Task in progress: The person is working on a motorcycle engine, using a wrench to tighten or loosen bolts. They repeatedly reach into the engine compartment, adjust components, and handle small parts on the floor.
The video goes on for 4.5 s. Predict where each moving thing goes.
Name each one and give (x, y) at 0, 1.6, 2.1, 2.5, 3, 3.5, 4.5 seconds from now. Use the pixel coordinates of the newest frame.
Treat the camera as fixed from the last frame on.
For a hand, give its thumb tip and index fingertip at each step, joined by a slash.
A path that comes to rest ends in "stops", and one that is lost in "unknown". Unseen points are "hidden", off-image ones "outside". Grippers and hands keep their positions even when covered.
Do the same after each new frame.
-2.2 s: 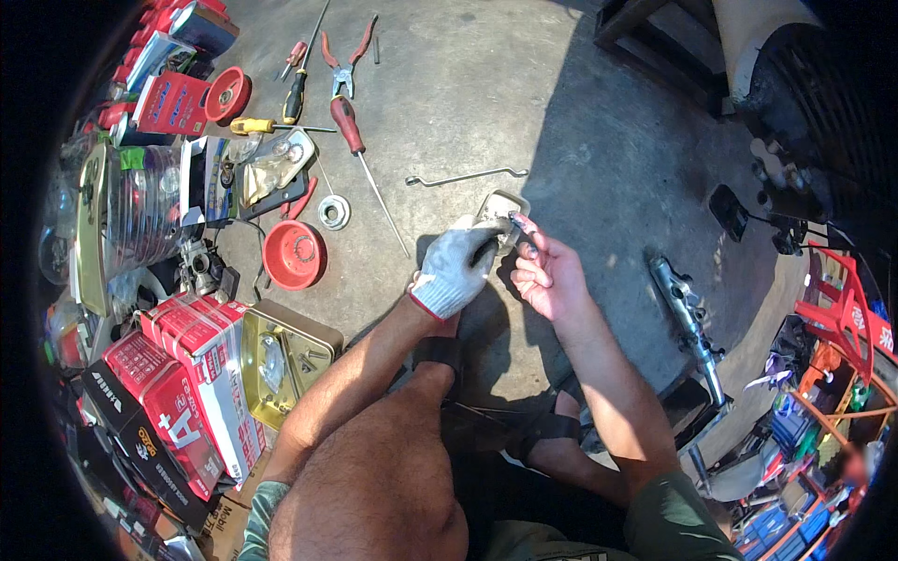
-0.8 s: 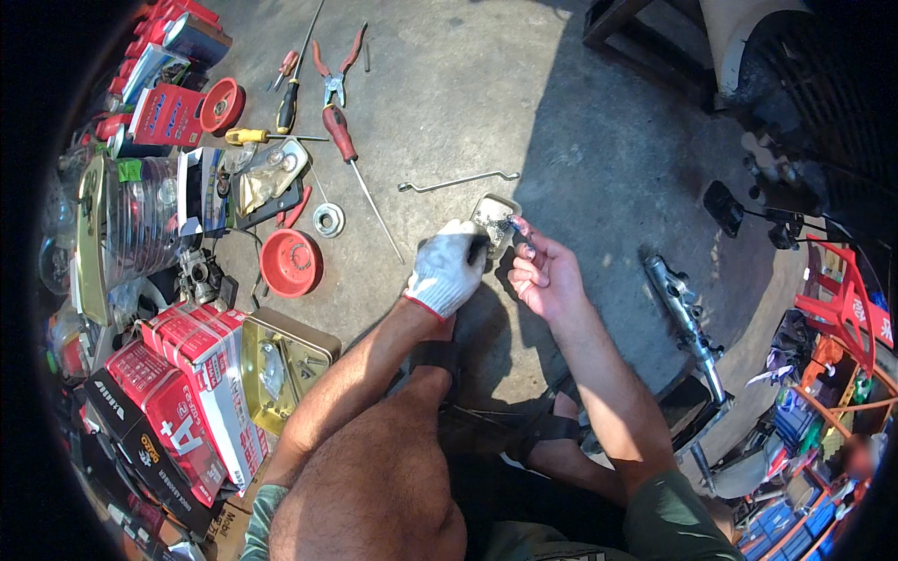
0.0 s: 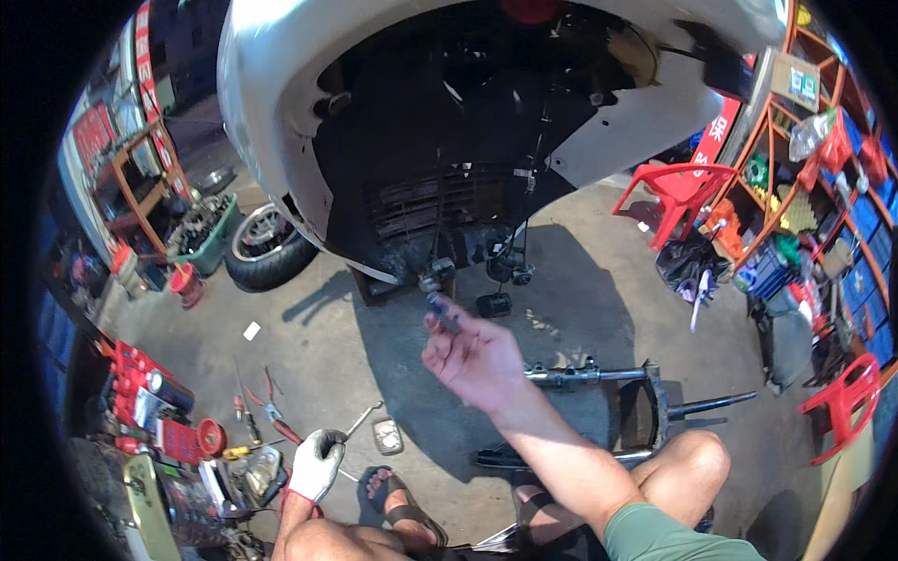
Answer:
left hand: (338, 446)/(340, 440) (398, 532)/(392, 522) (404, 533)/(400, 521) (400, 530)/(391, 521) (390, 519)/(392, 506) (306, 477)/(302, 463) (273, 481)/(270, 476)
right hand: (462, 317)/(439, 300) (500, 55)/(505, 48) (508, 46)/(506, 41) (505, 41)/(498, 39) (497, 56)/(488, 54) (481, 61)/(479, 61) (467, 23)/(453, 20)

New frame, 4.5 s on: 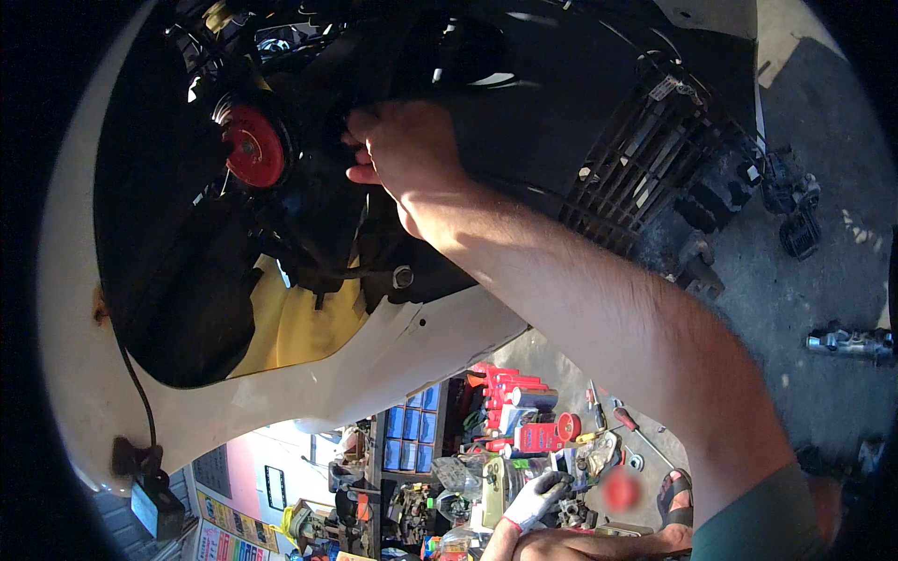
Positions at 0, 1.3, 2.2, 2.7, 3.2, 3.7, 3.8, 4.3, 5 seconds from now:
right hand: (345, 119)/(346, 125) (334, 119)/(331, 134) (347, 122)/(340, 128) (336, 123)/(337, 128) (349, 147)/(350, 118) (329, 203)/(328, 140) (322, 199)/(327, 132) (335, 196)/(330, 133) (344, 181)/(348, 126)

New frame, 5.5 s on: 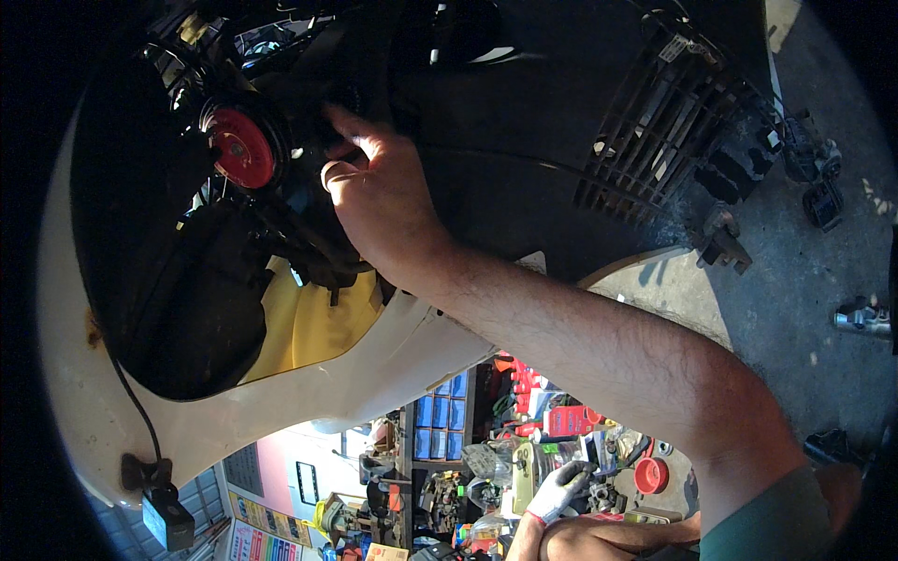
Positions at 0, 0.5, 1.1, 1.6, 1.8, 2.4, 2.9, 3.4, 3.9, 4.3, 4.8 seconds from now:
right hand: (332, 175)/(335, 119) (334, 174)/(333, 121) (331, 172)/(333, 117) (349, 210)/(328, 145) (343, 166)/(342, 113) (320, 165)/(327, 118) (330, 180)/(334, 120) (342, 210)/(333, 144) (374, 189)/(363, 131) (396, 193)/(385, 128) (508, 223)/(472, 178)

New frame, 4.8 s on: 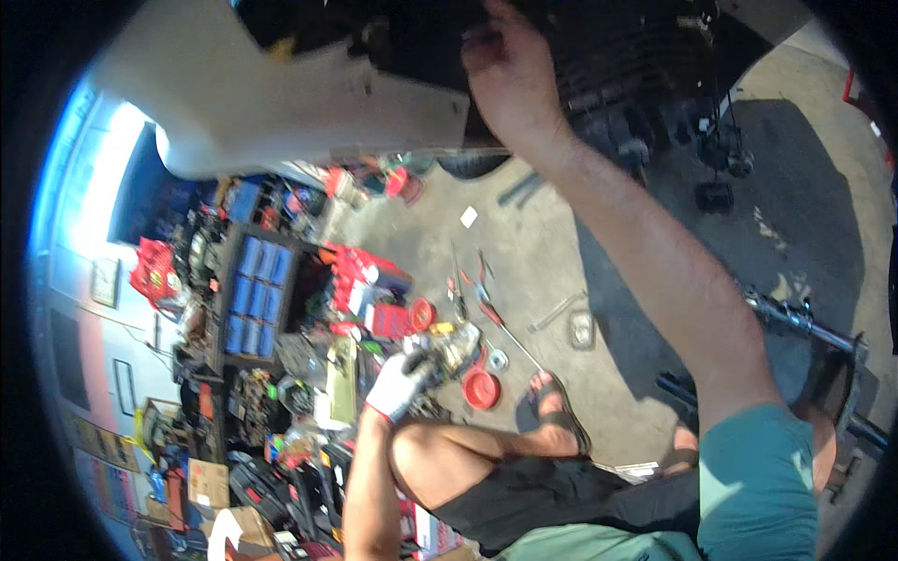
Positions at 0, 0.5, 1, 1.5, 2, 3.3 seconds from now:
left hand: (433, 367)/(434, 362) (399, 372)/(409, 361) (552, 353)/(553, 350) (579, 345)/(575, 343) stops
right hand: (488, 41)/outside (580, 273)/(571, 247) (628, 334)/(623, 323) (594, 346)/(588, 328) (593, 344)/(589, 327) (607, 322)/(598, 312)

